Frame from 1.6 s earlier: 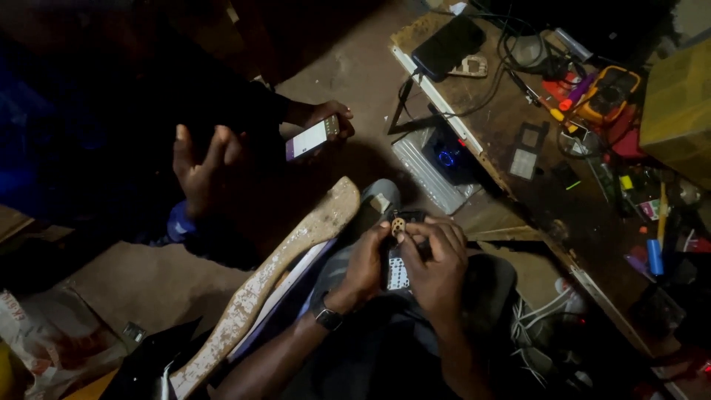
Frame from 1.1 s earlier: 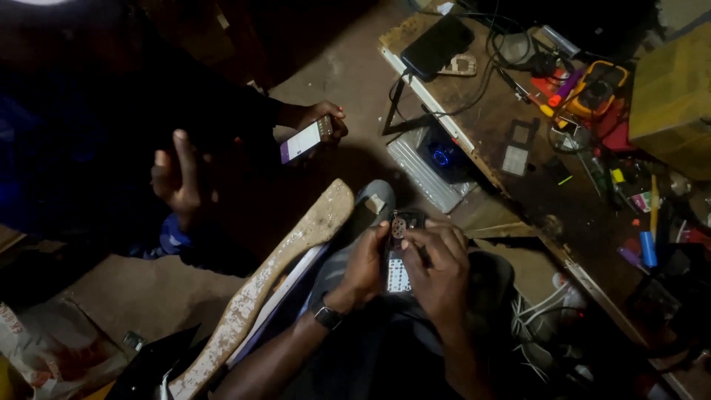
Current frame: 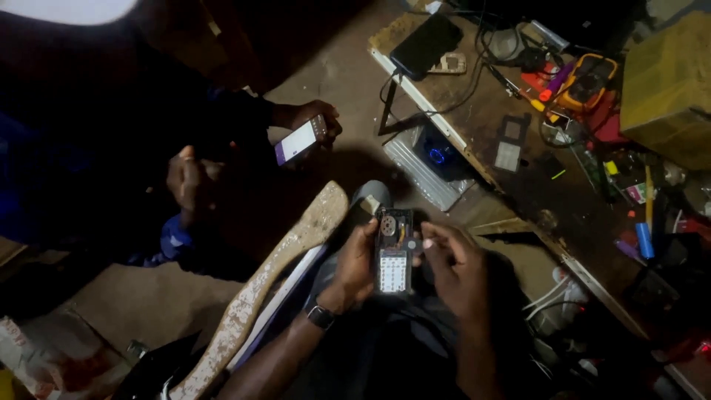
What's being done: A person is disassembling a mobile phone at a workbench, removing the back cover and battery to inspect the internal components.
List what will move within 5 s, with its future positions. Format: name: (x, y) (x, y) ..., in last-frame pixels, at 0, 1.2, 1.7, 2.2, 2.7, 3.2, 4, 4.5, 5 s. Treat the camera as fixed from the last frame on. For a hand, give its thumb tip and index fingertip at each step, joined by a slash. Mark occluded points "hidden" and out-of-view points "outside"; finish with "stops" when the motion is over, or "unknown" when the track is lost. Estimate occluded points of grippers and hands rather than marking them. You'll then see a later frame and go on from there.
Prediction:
black keypad phone: (396, 251) (408, 259) (407, 262) (407, 263) (408, 263) (408, 267) (411, 258) (419, 252) (420, 241)
left hand: (375, 217)/(399, 225) (393, 225)/(419, 233) (395, 231)/(416, 238) (395, 233)/(413, 237) (393, 233)/(413, 240) (400, 234)/(416, 243) (396, 229)/(411, 236) (402, 221)/(413, 225) (427, 230)/(403, 193)
right hand: (426, 241)/(424, 225) (442, 244)/(435, 237) (417, 234)/(412, 223) (417, 236)/(418, 228) (417, 238)/(420, 230) (417, 241)/(419, 236) (425, 249)/(419, 233) (431, 269)/(431, 259) (412, 276)/(415, 262)

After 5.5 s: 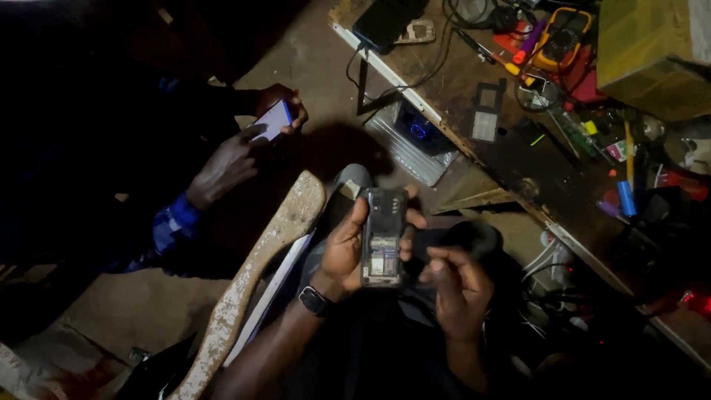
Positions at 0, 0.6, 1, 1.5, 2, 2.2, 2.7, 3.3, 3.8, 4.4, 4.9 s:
black keypad phone: (383, 238) (390, 243) (394, 251) (393, 248) (378, 231) (388, 233) (395, 241) (430, 265) (425, 267) (421, 265) (425, 270)
thin black screwdriver: (564, 134) (564, 134) (564, 134) (564, 134) (564, 134) (564, 134) (553, 177) (516, 313) (476, 300) (487, 312) (488, 317)
left hand: (361, 200)/(414, 192) (364, 204)/(426, 193) (367, 221)/(434, 200) (366, 217)/(430, 197) (352, 196)/(401, 187) (362, 196)/(419, 195) (369, 207)/(419, 190) (396, 251)/(463, 208) (390, 259)/(460, 226) (386, 253)/(456, 205) (393, 256)/(460, 207)
right hand: (436, 262)/(431, 253) (434, 268)/(430, 260) (433, 276)/(430, 267) (443, 256)/(442, 245) (513, 170)/(510, 168) (556, 153)/(558, 153) (578, 171)/(594, 159) (515, 334)/(530, 309) (502, 319)/(504, 298) (493, 327)/(512, 308) (478, 320)/(486, 311)

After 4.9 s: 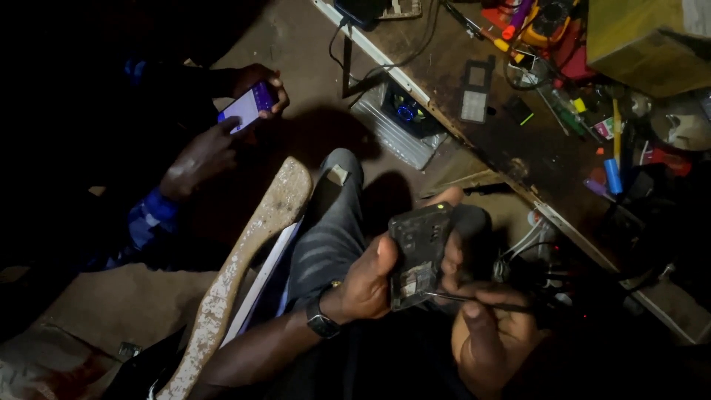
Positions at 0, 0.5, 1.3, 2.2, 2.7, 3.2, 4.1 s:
thin black screwdriver: (484, 302) (484, 310) (488, 302) (488, 304) (483, 308) (483, 308) (501, 309)
left hand: (384, 244)/(452, 190) (383, 245)/(451, 192) (382, 236)/(447, 189) (387, 235)/(446, 189) (383, 236)/(446, 191) (380, 239)/(443, 192) (394, 232)/(456, 191)
right hand: (471, 303)/(479, 294) (471, 306)/(484, 304) (473, 303)/(481, 296) (465, 304)/(481, 294) (467, 304)/(479, 300) (471, 306)/(479, 302) (476, 311)/(492, 303)

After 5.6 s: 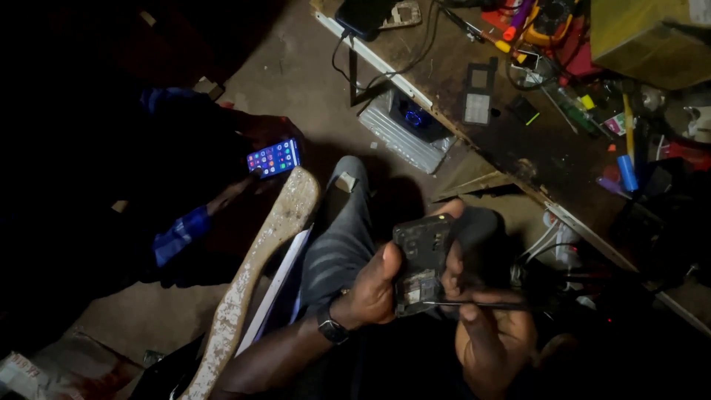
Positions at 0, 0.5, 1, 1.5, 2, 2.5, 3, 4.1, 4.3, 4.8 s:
left hand: (389, 250)/(456, 203) (386, 248)/(454, 201) (383, 245)/(450, 219) (388, 249)/(454, 203) (389, 252)/(457, 203) (386, 246)/(449, 243) (384, 247)/(451, 200) stops
right hand: (465, 306)/(475, 299) (465, 310)/(479, 303) (477, 309)/(483, 299) (473, 309)/(483, 301) (471, 304)/(478, 295) (468, 307)/(480, 301) (476, 310)/(489, 304) (468, 308)/(480, 300) stops

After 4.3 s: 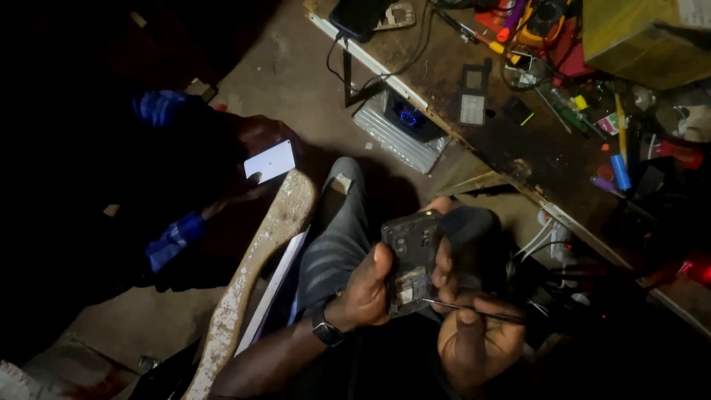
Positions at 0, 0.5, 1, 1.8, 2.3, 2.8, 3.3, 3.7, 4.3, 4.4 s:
black keypad phone: (410, 263) (411, 260) (415, 256) (415, 250) (392, 236) (373, 236) (375, 237) (369, 228) (211, 122) (190, 103)
thin black screwdriver: (475, 311) (476, 307) (483, 305) (482, 297) (512, 161) (496, 86) stops
black battery with green stripe: (519, 111) (519, 111) (519, 111) (519, 111) (519, 111) (519, 111) (523, 109) (503, 133) outside outside
left hand: (379, 250)/(447, 203) (380, 248)/(444, 199) (386, 238)/(446, 195) (388, 231)/(443, 189) (350, 197)/(425, 213) (328, 198)/(403, 216) (333, 209)/(401, 209) (338, 202)/(385, 168) (132, 99)/(186, 40) (98, 75)/(156, 17)
right hand: (467, 308)/(480, 303) (470, 307)/(481, 299) (477, 304)/(488, 293) (481, 297)/(486, 288) (502, 162)/(516, 147) (530, 115)/(525, 120) (515, 120)/(534, 115) (482, 150)/(502, 136) (312, 117)/(298, 96) (303, 105)/(301, 74)

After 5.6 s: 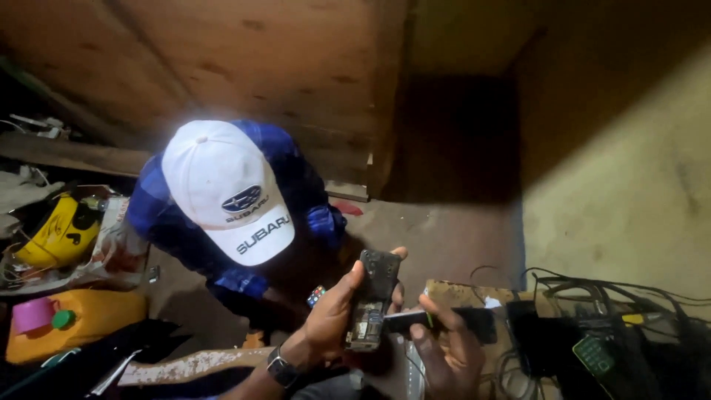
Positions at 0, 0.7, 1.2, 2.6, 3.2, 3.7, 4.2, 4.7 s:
black keypad phone: (372, 300) (362, 341) outside outside outside outside stops
black battery with green stripe: (409, 321) (382, 371) outside outside outside outside outside outside
left hand: (359, 263)/(404, 253) (357, 304)/(398, 305) (323, 399)/outside outside outside outside outside outside
right hand: (413, 329)/(422, 303) (390, 371)/(403, 348) outside outside outside outside outside outside

